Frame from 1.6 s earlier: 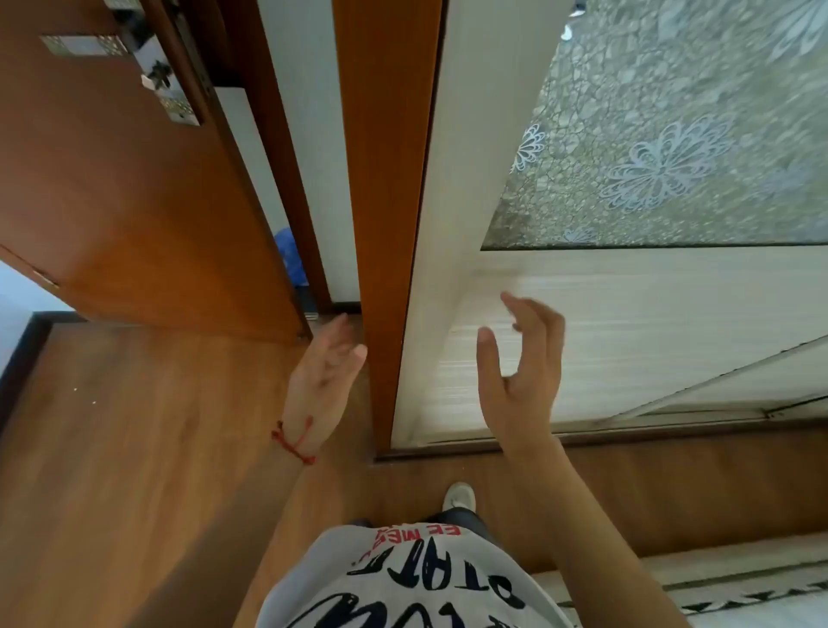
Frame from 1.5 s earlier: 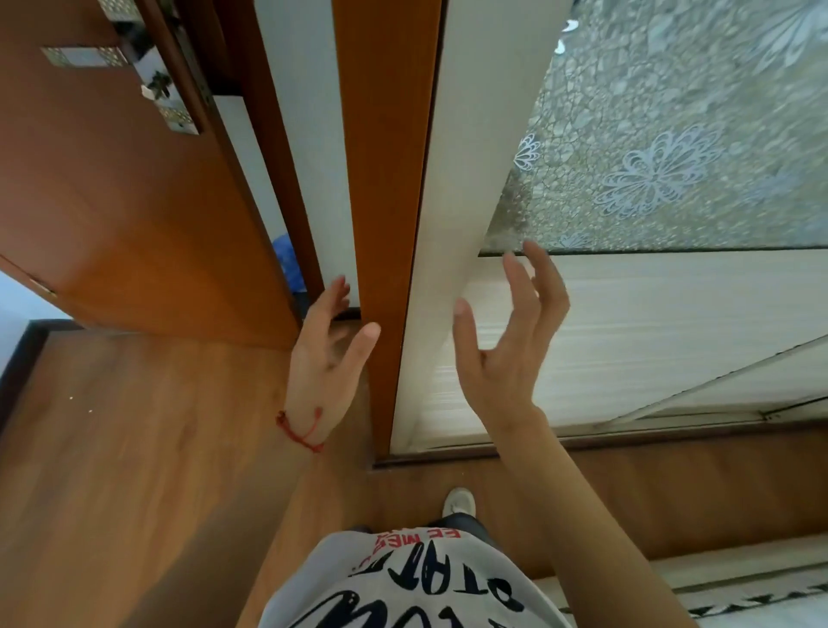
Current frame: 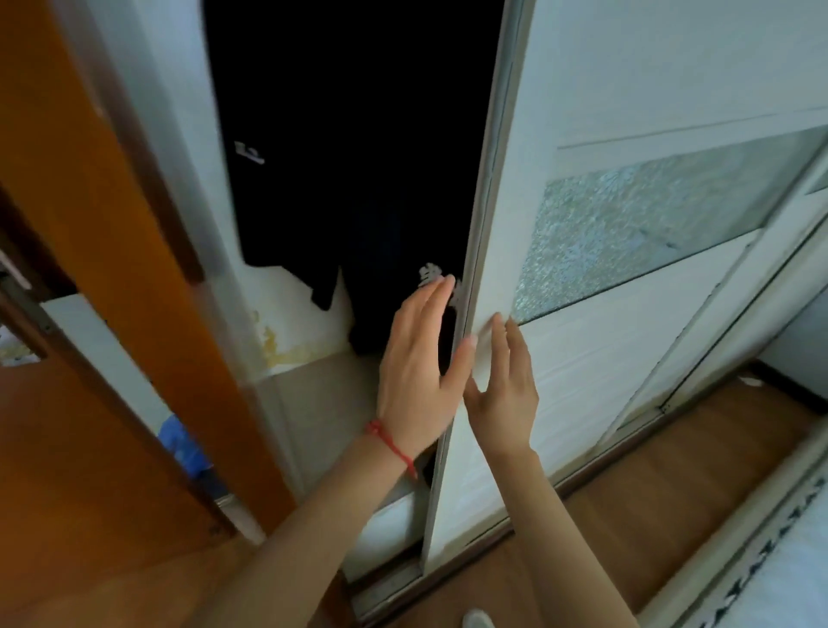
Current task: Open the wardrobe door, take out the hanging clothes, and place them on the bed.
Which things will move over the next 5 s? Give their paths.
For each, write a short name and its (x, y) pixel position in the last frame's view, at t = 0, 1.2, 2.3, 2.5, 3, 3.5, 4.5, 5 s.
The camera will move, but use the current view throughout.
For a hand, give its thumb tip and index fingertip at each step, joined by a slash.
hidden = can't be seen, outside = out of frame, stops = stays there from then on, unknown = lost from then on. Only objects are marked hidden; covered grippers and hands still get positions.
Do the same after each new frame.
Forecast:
white sliding wardrobe door: (634, 259) (821, 150) outside stops
black pants on purple hanger: hidden (473, 125) (473, 125) (473, 125) (477, 102) (465, 114) (501, 177) (501, 297)
mauve sweatshirt on blue hanger: hidden (716, 44) (716, 44) (716, 44) (655, 58) (658, 63) (686, 139) (670, 279)
left hand: (470, 326)/(447, 276) (693, 190)/(685, 166) outside outside outside outside (552, 19)/(527, 50) (537, 175)/(528, 191)
right hand: (456, 356)/(495, 314) (660, 236)/(690, 218) (742, 69)/(760, 37) outside outside outside (658, 25)/(659, 61) (674, 178)/(672, 204)

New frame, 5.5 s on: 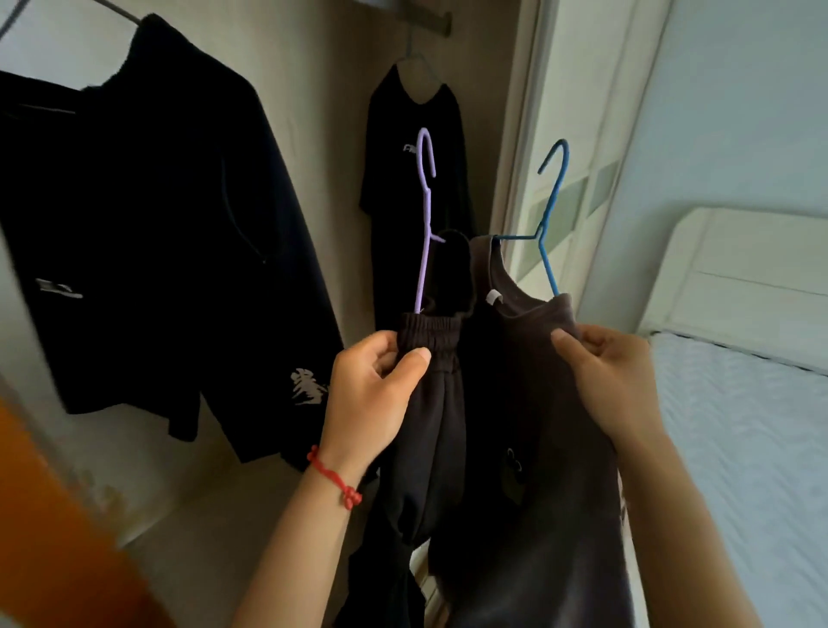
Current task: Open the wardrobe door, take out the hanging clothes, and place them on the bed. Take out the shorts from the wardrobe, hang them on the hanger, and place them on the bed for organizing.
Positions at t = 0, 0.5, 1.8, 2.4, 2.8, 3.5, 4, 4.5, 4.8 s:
black pants on purple hanger: (414, 466) (463, 538) hidden outside outside outside stops
mauve sweatshirt on blue hanger: (543, 479) (614, 600) hidden hidden outside outside stops
left hand: (424, 347)/(437, 350) (490, 405)/(500, 415) unknown
right hand: (552, 327)/(562, 354) (649, 414)/(660, 449) unknown

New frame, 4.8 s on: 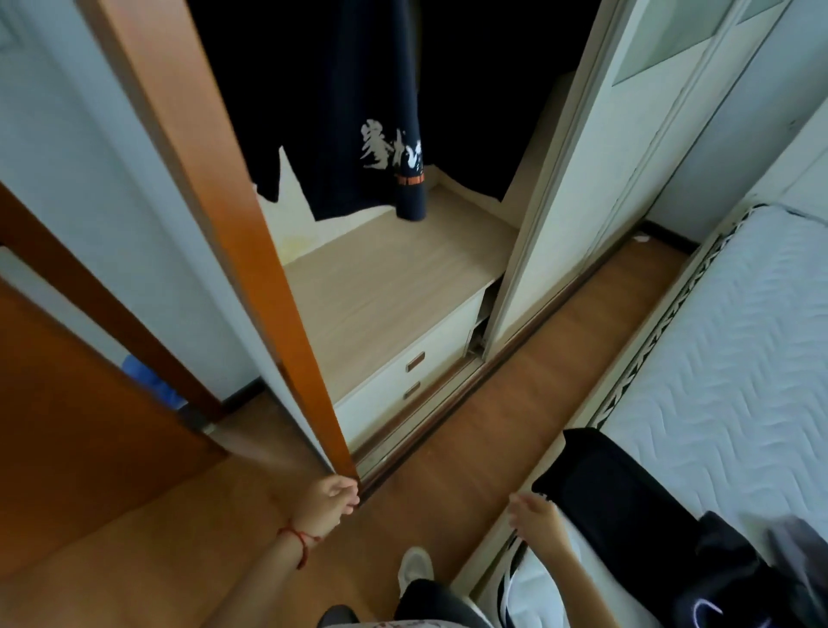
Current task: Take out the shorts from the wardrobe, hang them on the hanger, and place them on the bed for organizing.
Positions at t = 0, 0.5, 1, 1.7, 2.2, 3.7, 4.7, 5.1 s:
navy shorts on purple hanger: (323, 104) (323, 104) (323, 104) outside outside (629, 0) (633, 84) (705, 150)
black T-shirt on blue hanger: (492, 91) (492, 91) (492, 91) (492, 91) (492, 91) outside (466, 46) (445, 104)
left hand: (354, 485)/(359, 486) (403, 283)/(407, 275) (372, 124)/(377, 100) outside outside outside outside outside
right hand: (512, 504)/(505, 512) (477, 182)/(468, 182) outside outside outside outside outside (741, 0)/(738, 11)

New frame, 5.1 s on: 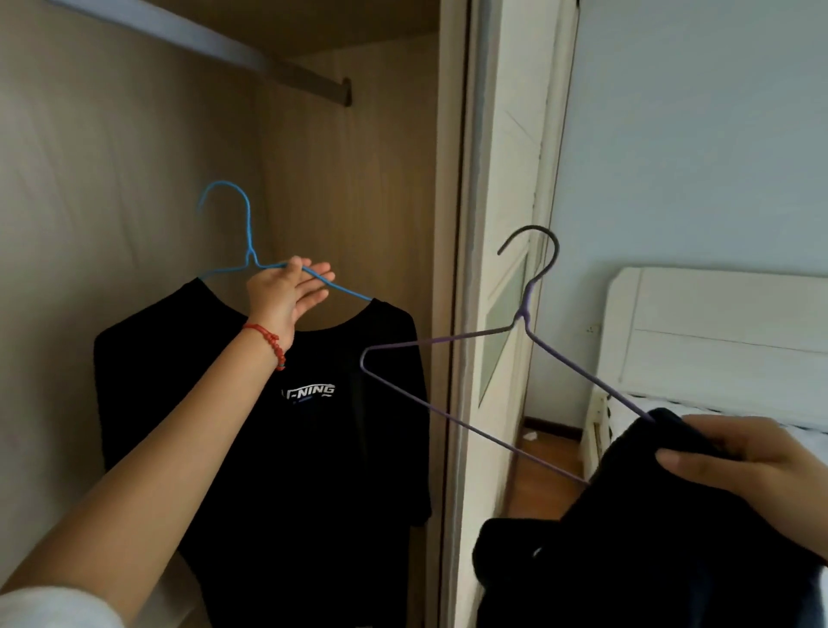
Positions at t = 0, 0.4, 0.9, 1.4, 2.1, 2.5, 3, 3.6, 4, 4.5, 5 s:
navy shorts on purple hanger: (647, 544) outside outside hidden hidden hidden hidden hidden hidden hidden hidden
black T-shirt on blue hanger: (278, 466) outside outside hidden hidden hidden hidden hidden hidden hidden hidden
left hand: (296, 255)/(312, 264) (336, 373)/(355, 382) (501, 527)/(536, 555) outside unknown

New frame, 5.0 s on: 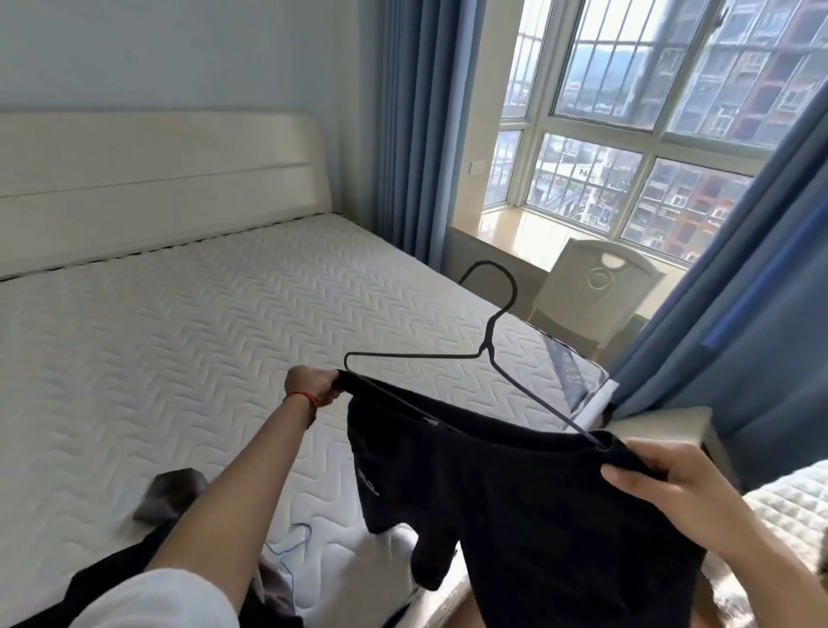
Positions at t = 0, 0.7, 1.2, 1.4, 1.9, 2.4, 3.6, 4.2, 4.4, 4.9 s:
navy shorts on purple hanger: (530, 518) (596, 552) (659, 547) (628, 489) (585, 380) (580, 344) (520, 367) (496, 349) (496, 353) (507, 344)
left hand: (341, 380)/(341, 389) (438, 361)/(438, 362) (482, 373)/(498, 369) (493, 355)/(501, 353) (501, 319)/(503, 319) (518, 319)/(517, 317) (460, 342)/(456, 343) (438, 318)/(433, 319) (438, 325)/(432, 327) (470, 352)/(455, 351)
right hand: (595, 470)/(606, 487) (704, 486)/(742, 511) (791, 468)/(786, 475) (728, 411)/(750, 423) (640, 313)/(645, 314) (605, 291)/(610, 290) (512, 323)/(513, 324) (486, 296)/(486, 297) (491, 304)/(486, 302) (517, 334)/(512, 330)

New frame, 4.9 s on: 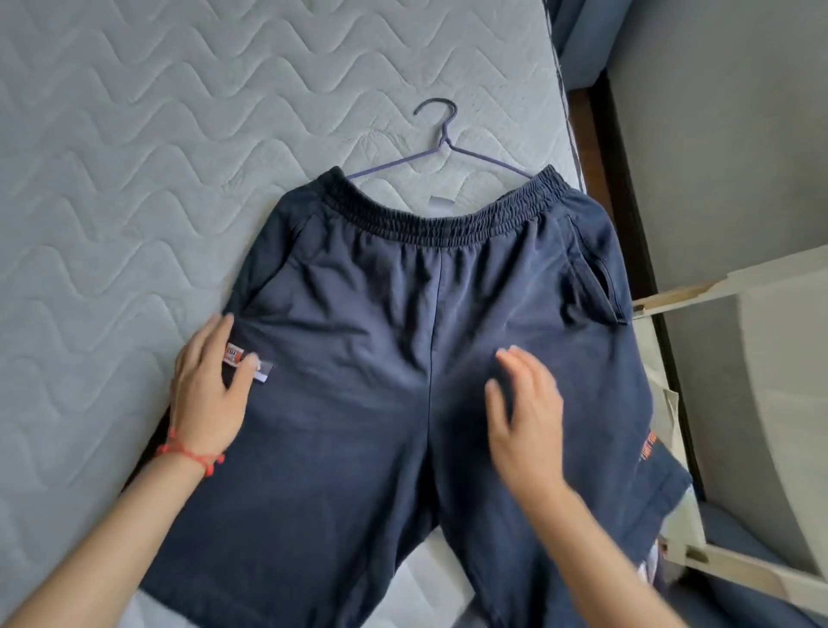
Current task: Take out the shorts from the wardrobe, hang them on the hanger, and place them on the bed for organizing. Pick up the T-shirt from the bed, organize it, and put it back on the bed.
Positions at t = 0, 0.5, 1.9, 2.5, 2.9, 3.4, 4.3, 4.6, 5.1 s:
navy shorts on purple hanger: (427, 395) (416, 412) (421, 432) (431, 439) (435, 445) (416, 437) (416, 437) (416, 437) hidden
left hand: (256, 357)/(234, 320) (158, 496)/(137, 478) (509, 619)/(474, 592) (467, 571)/(475, 597) (483, 600)/(477, 626) outside unknown
right hand: (493, 386)/(501, 357) (349, 568)/(385, 574) outside (727, 557)/(717, 567) (719, 614)/outside outside outside outside outside

